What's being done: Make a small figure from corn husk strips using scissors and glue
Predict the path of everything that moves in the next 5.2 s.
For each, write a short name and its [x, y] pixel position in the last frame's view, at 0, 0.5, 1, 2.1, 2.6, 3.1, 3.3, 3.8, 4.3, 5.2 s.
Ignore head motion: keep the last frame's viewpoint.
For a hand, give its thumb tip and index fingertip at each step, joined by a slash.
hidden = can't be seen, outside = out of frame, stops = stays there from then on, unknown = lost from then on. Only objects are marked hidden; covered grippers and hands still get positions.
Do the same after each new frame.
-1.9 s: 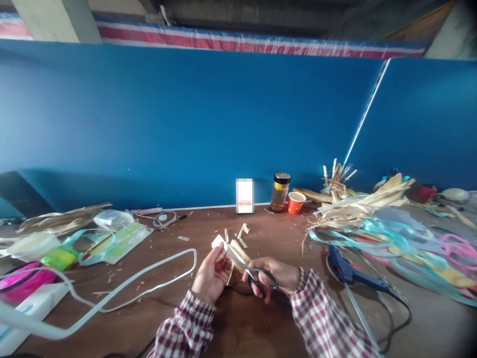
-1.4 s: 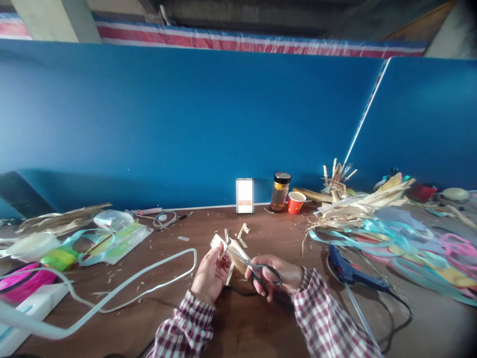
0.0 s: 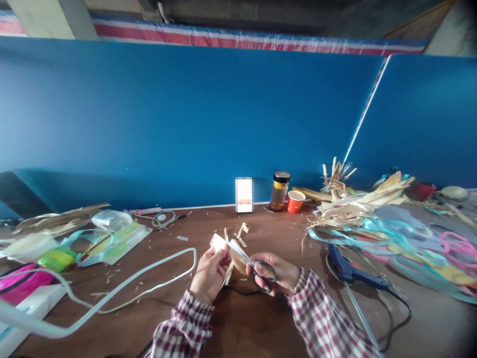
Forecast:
black-handled scissors: [251, 265] [262, 254] [271, 245] [268, 234] stops
folded pale corn husk piece: [218, 243] [213, 243] [224, 246] [240, 256] [232, 249] [239, 252] [240, 252] [247, 253] [249, 256] [247, 248]
narrow corn husk offcut: hidden hidden hidden [253, 246] [264, 229] [254, 236] stops
left hand: [228, 247]/[226, 247] [223, 245]/[221, 244] [233, 250]/[230, 248] [248, 256]/[246, 261] [240, 250]/[238, 254] [249, 256]/[245, 261] [249, 258]/[246, 260] [245, 253]/[247, 258] [251, 260]/[251, 263] [244, 253]/[242, 245]
right hand: [255, 264]/[250, 273] [258, 266]/[260, 254] [273, 255]/[274, 253] [263, 242]/[262, 247] [268, 235]/[267, 239] [260, 242]/[258, 242] [257, 246]/[253, 238] [254, 245]/[253, 257] [253, 248]/[253, 255] [254, 248]/[254, 252]

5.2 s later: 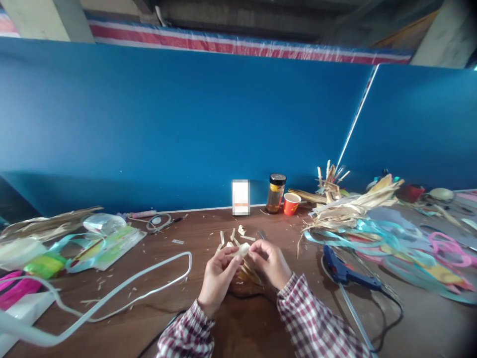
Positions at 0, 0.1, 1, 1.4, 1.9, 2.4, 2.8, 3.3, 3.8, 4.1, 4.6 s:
black-handled scissors: [262, 235] [262, 235] [262, 235] [262, 235] [262, 235] [262, 235] [262, 235] [262, 235] [262, 235] [262, 235] [269, 246]
folded pale corn husk piece: [243, 251] [241, 251] [239, 249] [240, 250] [239, 250] [237, 258] [241, 257] [241, 250] [241, 253] [240, 261] [226, 250]
left hand: [241, 256]/[238, 248] [242, 259]/[240, 249] [241, 256]/[240, 257] [241, 257]/[237, 260] [240, 255]/[231, 249] [244, 261]/[237, 251] [244, 260]/[240, 250] [240, 255]/[238, 252] [240, 257]/[238, 254] [250, 266]/[246, 257] [234, 253]/[231, 251]
right hand: [250, 251]/[250, 254] [251, 251]/[251, 254] [247, 252]/[248, 255] [246, 253]/[250, 254] [249, 251]/[257, 246] [246, 257]/[251, 251] [250, 251]/[253, 246] [244, 258]/[247, 255] [244, 263]/[248, 255] [248, 256]/[251, 248] [270, 255]/[275, 251]

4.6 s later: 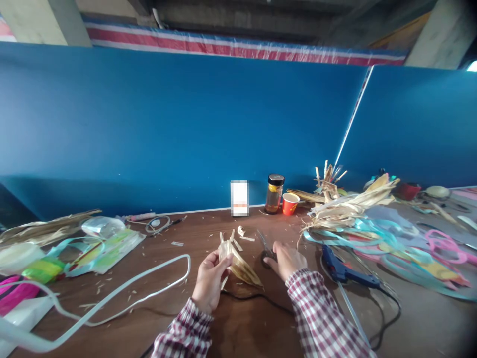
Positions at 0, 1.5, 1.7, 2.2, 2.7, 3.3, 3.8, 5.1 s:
black-handled scissors: [268, 247] [240, 269] [240, 269] [244, 269] [245, 269] [243, 268] [244, 266] [257, 255]
folded pale corn husk piece: [225, 252] [215, 246] [214, 246] [214, 245] [213, 245] [214, 245] [214, 248] [208, 246]
left hand: [233, 254]/[229, 252] [216, 252]/[215, 251] [215, 251]/[214, 248] [215, 251]/[214, 248] [214, 250]/[213, 248] [214, 251]/[213, 251] [220, 250]/[218, 247] [214, 247]/[212, 245]
right hand: [269, 256]/[274, 251] [250, 272]/[235, 275] [252, 268]/[236, 279] [257, 267]/[241, 277] [259, 266]/[241, 276] [255, 266]/[240, 275] [257, 266]/[241, 275] [254, 260]/[255, 252]

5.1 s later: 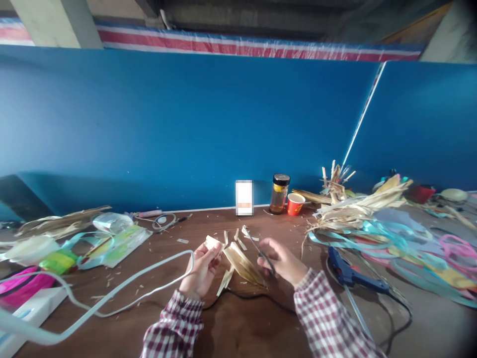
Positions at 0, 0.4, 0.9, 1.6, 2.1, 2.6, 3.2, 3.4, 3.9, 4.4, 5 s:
black-handled scissors: [262, 255] [264, 250] [268, 248] [276, 246] stops
folded pale corn husk piece: [213, 244] [224, 247] [230, 254] [241, 256] [243, 259] [258, 239] [251, 256] [249, 258] [240, 265] [243, 265] [246, 253]
narrow corn husk offcut: hidden hidden hidden hidden hidden [234, 252] [224, 249] [214, 244] stops
left hand: [219, 245]/[217, 243] [230, 251]/[229, 250] [239, 256]/[236, 255] [248, 258]/[247, 258] [247, 259]/[246, 256] [240, 253]/[240, 252] [231, 248]/[229, 256] [220, 246]/[217, 246] [243, 257]/[244, 257] stops
right hand: [258, 259]/[259, 251] [268, 260]/[268, 253] [272, 254]/[273, 251] [250, 255]/[249, 263] [253, 254]/[251, 261] [258, 244]/[256, 248] [250, 260]/[249, 254] [249, 262]/[247, 256] [246, 269]/[241, 257] [244, 268]/[242, 260] [249, 255]/[247, 255]

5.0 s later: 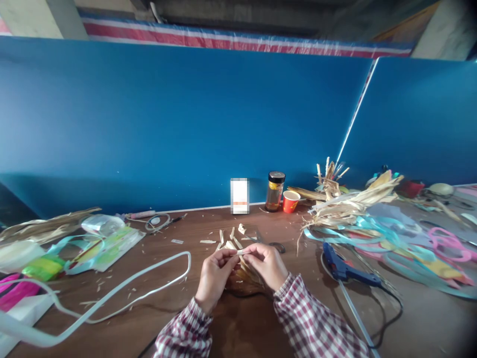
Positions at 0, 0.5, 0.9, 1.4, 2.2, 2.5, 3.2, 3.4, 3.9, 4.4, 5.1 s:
folded pale corn husk piece: [241, 253] [239, 251] [238, 251] [238, 251] [239, 252] [238, 252] [238, 254] [237, 255] [240, 260] [223, 249] [222, 249]
left hand: [240, 256]/[238, 253] [240, 257]/[238, 259] [240, 256]/[236, 260] [238, 254]/[231, 244] [238, 255]/[233, 248] [239, 256]/[234, 248] [242, 259]/[235, 248] [242, 259]/[236, 249] [245, 265]/[242, 271] [227, 252]/[225, 252] [223, 250]/[222, 251]
right hand: [244, 254]/[243, 254] [244, 253]/[247, 254] [242, 253]/[247, 255] [247, 250]/[255, 246] [244, 256]/[249, 248] [244, 253]/[248, 250] [243, 256]/[247, 249] [244, 254]/[247, 250] [247, 253]/[247, 248] [277, 252]/[273, 247] [278, 246]/[274, 241]

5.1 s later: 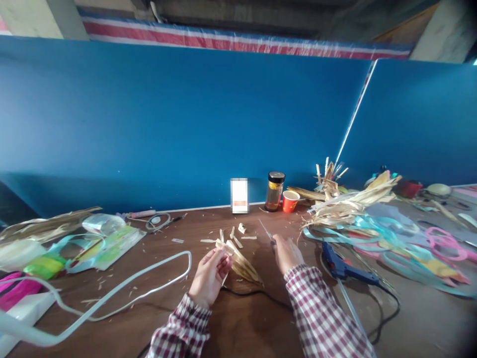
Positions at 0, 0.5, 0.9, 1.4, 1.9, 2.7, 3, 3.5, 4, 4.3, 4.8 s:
black-handled scissors: [271, 240] [248, 255] [246, 265] [246, 264] [247, 264] [246, 263] [248, 263] [263, 245] [260, 251] [270, 245] [270, 245]
folded pale corn husk piece: [223, 248] [216, 244] [215, 243] [217, 243] [217, 243] [216, 242] [216, 242] [214, 244] [222, 248] [236, 255] [240, 259]
left hand: [224, 249]/[223, 250] [219, 249]/[219, 249] [217, 248]/[219, 247] [216, 245]/[218, 251] [222, 248]/[222, 248] [224, 248]/[221, 246] [223, 247]/[221, 246] [221, 249]/[218, 249] [230, 250]/[228, 254] [244, 256]/[240, 265] [242, 255]/[240, 266]
right hand: [278, 245]/[274, 240] [256, 259]/[243, 258] [256, 266]/[243, 275] [254, 263]/[243, 272] [254, 266]/[242, 272] [252, 263]/[245, 272] [252, 261]/[246, 272] [263, 255]/[264, 246] [266, 259]/[262, 250] [241, 257]/[244, 258] [246, 255]/[247, 262]

